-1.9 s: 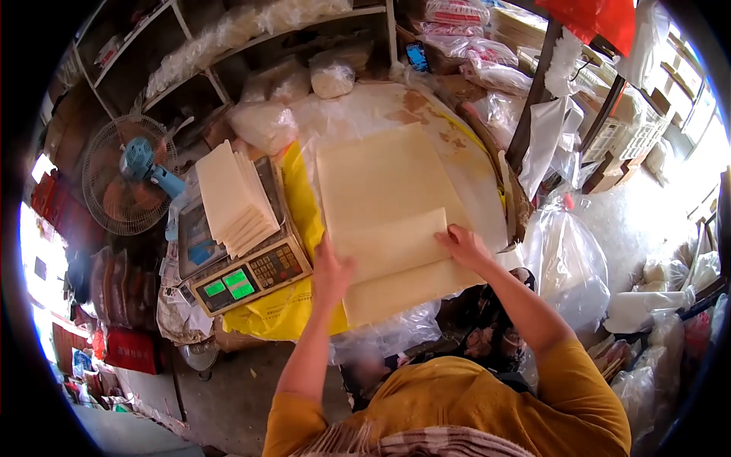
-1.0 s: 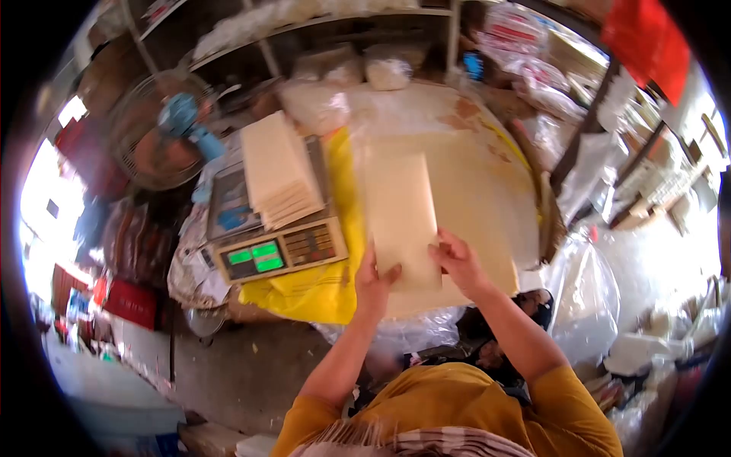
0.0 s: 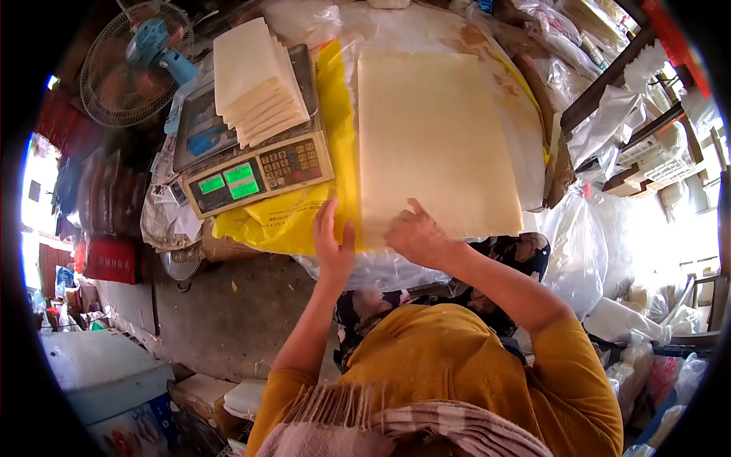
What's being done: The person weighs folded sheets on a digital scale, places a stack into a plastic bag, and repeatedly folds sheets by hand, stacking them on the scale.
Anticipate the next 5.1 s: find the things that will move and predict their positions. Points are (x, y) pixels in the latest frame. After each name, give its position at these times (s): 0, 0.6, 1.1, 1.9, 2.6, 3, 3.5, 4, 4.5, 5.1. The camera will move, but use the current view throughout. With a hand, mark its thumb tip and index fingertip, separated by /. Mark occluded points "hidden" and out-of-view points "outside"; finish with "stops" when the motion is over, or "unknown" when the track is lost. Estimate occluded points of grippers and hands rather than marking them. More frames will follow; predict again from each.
thin pale yellow sheet: (432, 144) (435, 129) (472, 94) (432, 150) (423, 146) (412, 165) (424, 165) (428, 173) (426, 169) (242, 25)
left hand: (349, 221)/(334, 199) (408, 221)/(406, 193) (413, 218)/(404, 189) (364, 170)/(352, 152) (378, 193)/(378, 172) (364, 176)/(335, 149) (401, 198)/(380, 165) (382, 200)/(379, 178) (408, 171)/(394, 141) (235, 64)/(207, 40)
right hand: (399, 242)/(398, 241) (430, 212)/(429, 192) (500, 173)/(480, 138) (498, 166)/(500, 154) (459, 181)/(463, 156) (474, 196)/(461, 175) (479, 194)/(484, 184) (485, 209)/(484, 189) (461, 176)/(467, 149) (442, 214)/(443, 191)

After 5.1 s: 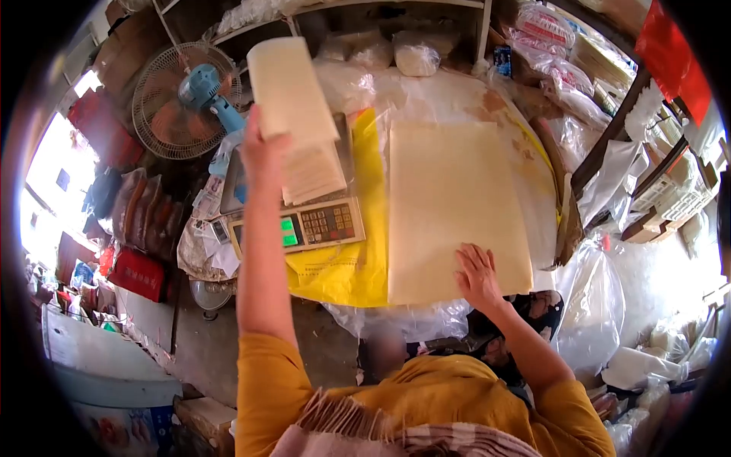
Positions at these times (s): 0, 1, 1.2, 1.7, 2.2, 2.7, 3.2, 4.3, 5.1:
thin pale yellow sheet: (290, 94) (293, 126) stops
thin pale yellow sheet: (455, 208) (455, 208) (455, 208) (458, 204) (467, 127) (458, 214) (458, 228) (440, 228) (448, 233)
left hand: (286, 134)/(261, 106) (399, 301)/(387, 267) (401, 302)/(388, 267) (418, 294)/(426, 283) (446, 275)/(441, 245) (422, 272)/(423, 258) (408, 255)/(402, 243) (394, 235)/(377, 205) (412, 269)/(414, 240)
right hand: (459, 274)/(460, 254) (420, 298)/(418, 292) (416, 301)/(419, 296) (439, 291)/(445, 258) (539, 197)/(527, 170) (512, 302)/(502, 282) (521, 258)/(523, 247) (466, 257)/(452, 232) (482, 278)/(484, 243)

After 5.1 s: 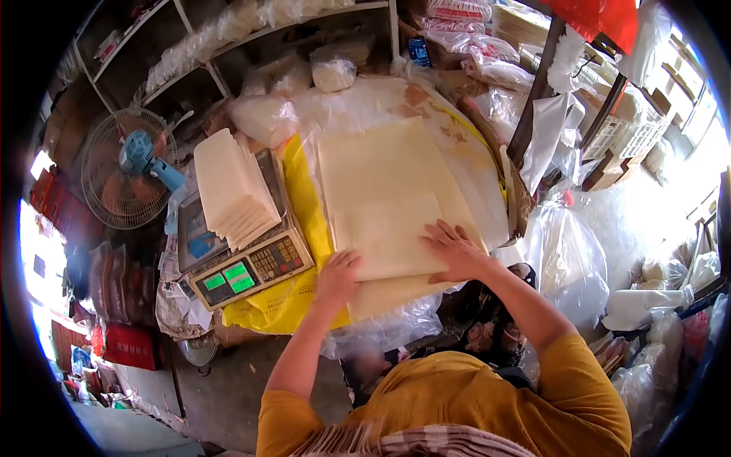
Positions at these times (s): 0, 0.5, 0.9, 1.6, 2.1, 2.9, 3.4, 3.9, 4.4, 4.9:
thin pale yellow sheet: (392, 238) (397, 239) (396, 235) (230, 179) (222, 173) stops
thin pale yellow sheet: (380, 168) (380, 168) (380, 168) (380, 168) (380, 168) (364, 218) (372, 156) (403, 225) (407, 225) (401, 224)
left hand: (365, 282)/(359, 254) (378, 246)/(364, 225) (385, 260)/(368, 248) (207, 194)/(202, 174) (348, 304)/(329, 282) (377, 272)/(365, 248) (391, 264)/(366, 242) (375, 267)/(362, 250) (341, 286)/(344, 281) (344, 258)/(329, 241)
right hand: (436, 273)/(428, 239) (429, 224)/(442, 200) (437, 243)/(442, 228) (406, 270)/(398, 260) (379, 302)/(374, 300) (395, 278)/(386, 251) (432, 174)/(418, 162) (436, 280)/(419, 262) (508, 269)/(501, 258) (456, 220)/(464, 205)

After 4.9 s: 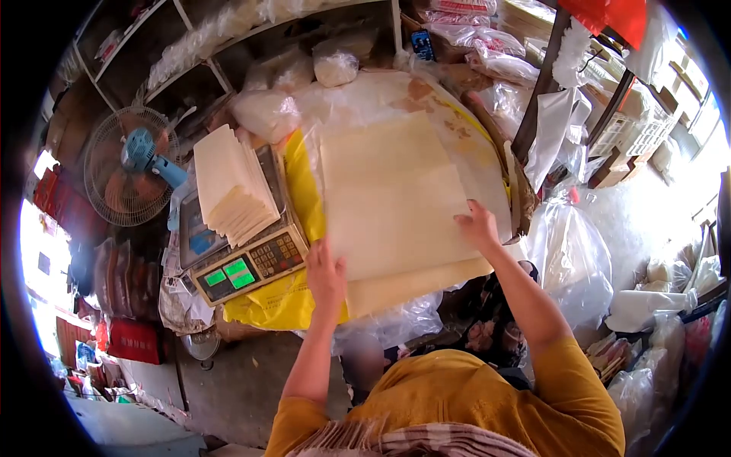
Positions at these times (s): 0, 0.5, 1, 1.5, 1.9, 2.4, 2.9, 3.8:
left hand: (343, 255)/(328, 238) (383, 277)/(369, 253) (381, 279)/(368, 252) (383, 277)/(369, 252) (381, 275)/(368, 252) (381, 275)/(368, 252) (382, 275)/(368, 252) (345, 275)/(351, 257)
right hand: (458, 218)/(467, 201) (454, 216)/(464, 200) (442, 235)/(451, 206) (426, 256)/(433, 226) (425, 257)/(432, 228) (425, 257)/(431, 230) (425, 257)/(429, 230) (395, 266)/(393, 234)

